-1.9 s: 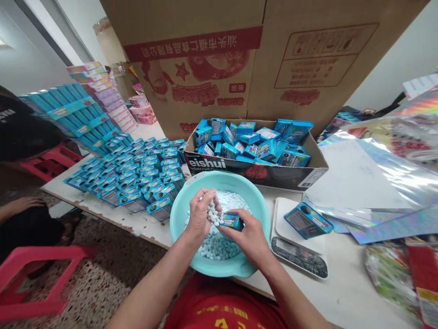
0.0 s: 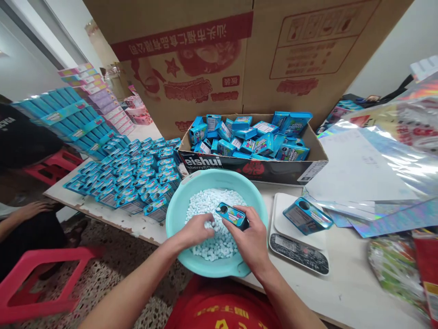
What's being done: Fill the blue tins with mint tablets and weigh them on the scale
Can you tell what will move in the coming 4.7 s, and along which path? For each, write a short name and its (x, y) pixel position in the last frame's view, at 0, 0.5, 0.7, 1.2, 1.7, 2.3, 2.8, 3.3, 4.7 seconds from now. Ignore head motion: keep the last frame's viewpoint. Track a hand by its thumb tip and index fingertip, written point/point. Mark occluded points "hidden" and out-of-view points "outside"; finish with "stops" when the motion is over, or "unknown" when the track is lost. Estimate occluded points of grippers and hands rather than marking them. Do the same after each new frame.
blue mint tin: (307, 217) (307, 217) (307, 217) (307, 217) (307, 217) (307, 217) (307, 217) (307, 217) (303, 172)
blue mint tin: (231, 216) (228, 221) (229, 218) (227, 222) (225, 220) (224, 217) (221, 216) (224, 216) (226, 218)
left hand: (212, 231)/(215, 226) (211, 187)/(208, 195) (211, 185)/(209, 197) (223, 186)/(219, 200) (200, 182)/(197, 191) (207, 183)/(204, 187) (299, 198)/(303, 201) (307, 198)/(315, 203) (292, 178)/(292, 166)
right hand: (227, 217)/(233, 209) (218, 225)/(223, 215) (220, 223)/(224, 213) (220, 223)/(223, 214) (220, 225)/(226, 214) (221, 225)/(228, 212) (218, 225)/(226, 209) (221, 223)/(227, 202) (224, 222)/(228, 211)

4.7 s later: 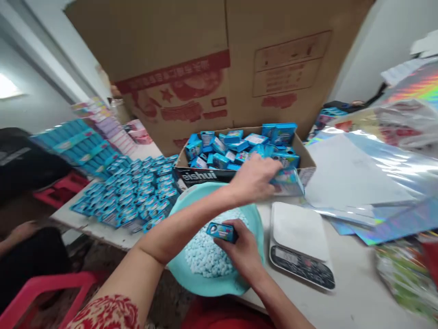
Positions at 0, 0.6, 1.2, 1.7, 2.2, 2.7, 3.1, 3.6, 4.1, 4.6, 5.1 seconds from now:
blue mint tin: (287, 181) (133, 240) (132, 230) stops
blue mint tin: (222, 232) (222, 234) (241, 226) (301, 218) (300, 218) (300, 218) (289, 212) (219, 237) (220, 237) (225, 235) (305, 227)
left hand: (277, 187)/(277, 176) (131, 243)/(135, 234) (135, 229)/(126, 212) (196, 237)/(196, 225) (205, 248)/(208, 239) (209, 259)/(211, 246) (213, 256)/(214, 255) (196, 200)/(194, 212) (202, 198)/(202, 211) (197, 195)/(196, 205) (203, 224)/(204, 223)
right hand: (218, 237)/(222, 225) (215, 237)/(220, 227) (242, 226)/(249, 213) (297, 220)/(313, 207) (355, 248)/(367, 246) (314, 227)/(330, 215) (284, 216)/(293, 211) (218, 244)/(220, 232) (219, 244)/(219, 232) (223, 245)/(225, 232) (300, 225)/(308, 222)

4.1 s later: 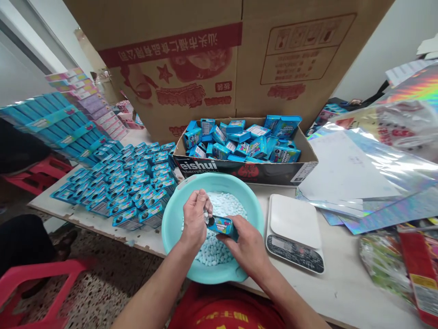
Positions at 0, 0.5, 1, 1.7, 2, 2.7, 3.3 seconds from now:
blue mint tin: (222, 227) (228, 226) (303, 218) (303, 217) (303, 217) (261, 219) (210, 239)
left hand: (208, 188)/(206, 202) (204, 185)/(201, 195) (204, 214)/(205, 213) (216, 220)/(213, 225) (217, 224)/(213, 231) (212, 212)/(212, 212) (213, 253)/(216, 227)
right hand: (222, 234)/(222, 223) (227, 235)/(229, 223) (301, 217)/(307, 214) (354, 242)/(361, 240) (342, 237)/(345, 232) (265, 228)/(268, 217) (219, 246)/(219, 228)

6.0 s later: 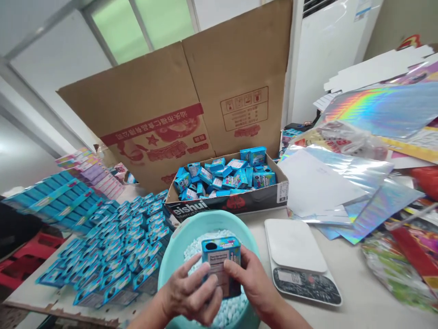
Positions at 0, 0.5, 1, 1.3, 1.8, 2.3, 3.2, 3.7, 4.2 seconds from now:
blue mint tin: (222, 265) (230, 251) (245, 235) (242, 234) (239, 237) (230, 252) (217, 273) stops
left hand: (204, 281)/(214, 293) (219, 254)/(220, 239) (252, 280)/(253, 270) (222, 293)/(227, 278) (233, 322)/(229, 296) (210, 286)/(209, 283) (192, 238)/(194, 248) (194, 236)/(197, 244) (197, 238)/(199, 245)
right hand: (226, 258)/(218, 248) (226, 250)/(231, 238) (242, 229)/(251, 227) (238, 230)/(247, 225) (233, 234)/(243, 226) (223, 252)/(229, 240) (209, 282)/(212, 266) (211, 280)/(214, 265) (212, 281)/(215, 267)

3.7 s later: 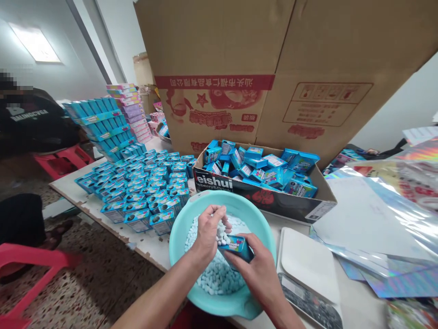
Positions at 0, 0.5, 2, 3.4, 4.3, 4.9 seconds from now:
blue mint tin: (235, 247) (235, 246) (242, 245) (233, 249) (245, 245) (317, 253)
left hand: (226, 205)/(223, 213) (228, 209)/(226, 215) (220, 255)/(222, 249) (227, 204)/(225, 216) (218, 204)/(215, 213) (254, 177)/(253, 177)
right hand: (227, 249)/(231, 239) (228, 251)/(232, 241) (239, 247)/(243, 237) (228, 252)/(231, 240) (246, 251)/(251, 237) (318, 250)/(331, 246)

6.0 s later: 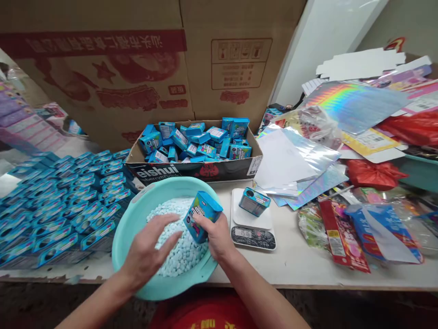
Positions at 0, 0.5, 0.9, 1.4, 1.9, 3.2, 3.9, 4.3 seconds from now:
blue mint tin: (203, 217) (199, 212) (194, 216) (189, 214) (176, 223) (180, 227) (179, 231) (190, 223)
left hand: (181, 232)/(183, 219) (193, 266)/(194, 264) (167, 265)/(174, 259) (156, 221)/(156, 222) (162, 213)/(162, 217) (164, 197)/(163, 202) (157, 214)/(164, 222) (155, 246)/(163, 240)
right hand: (193, 212)/(195, 204) (188, 219)/(197, 197) (193, 206)/(195, 204) (185, 215)/(196, 192) (170, 243)/(175, 218) (175, 233)/(180, 221) (179, 234)/(184, 221) (189, 225)/(196, 211)

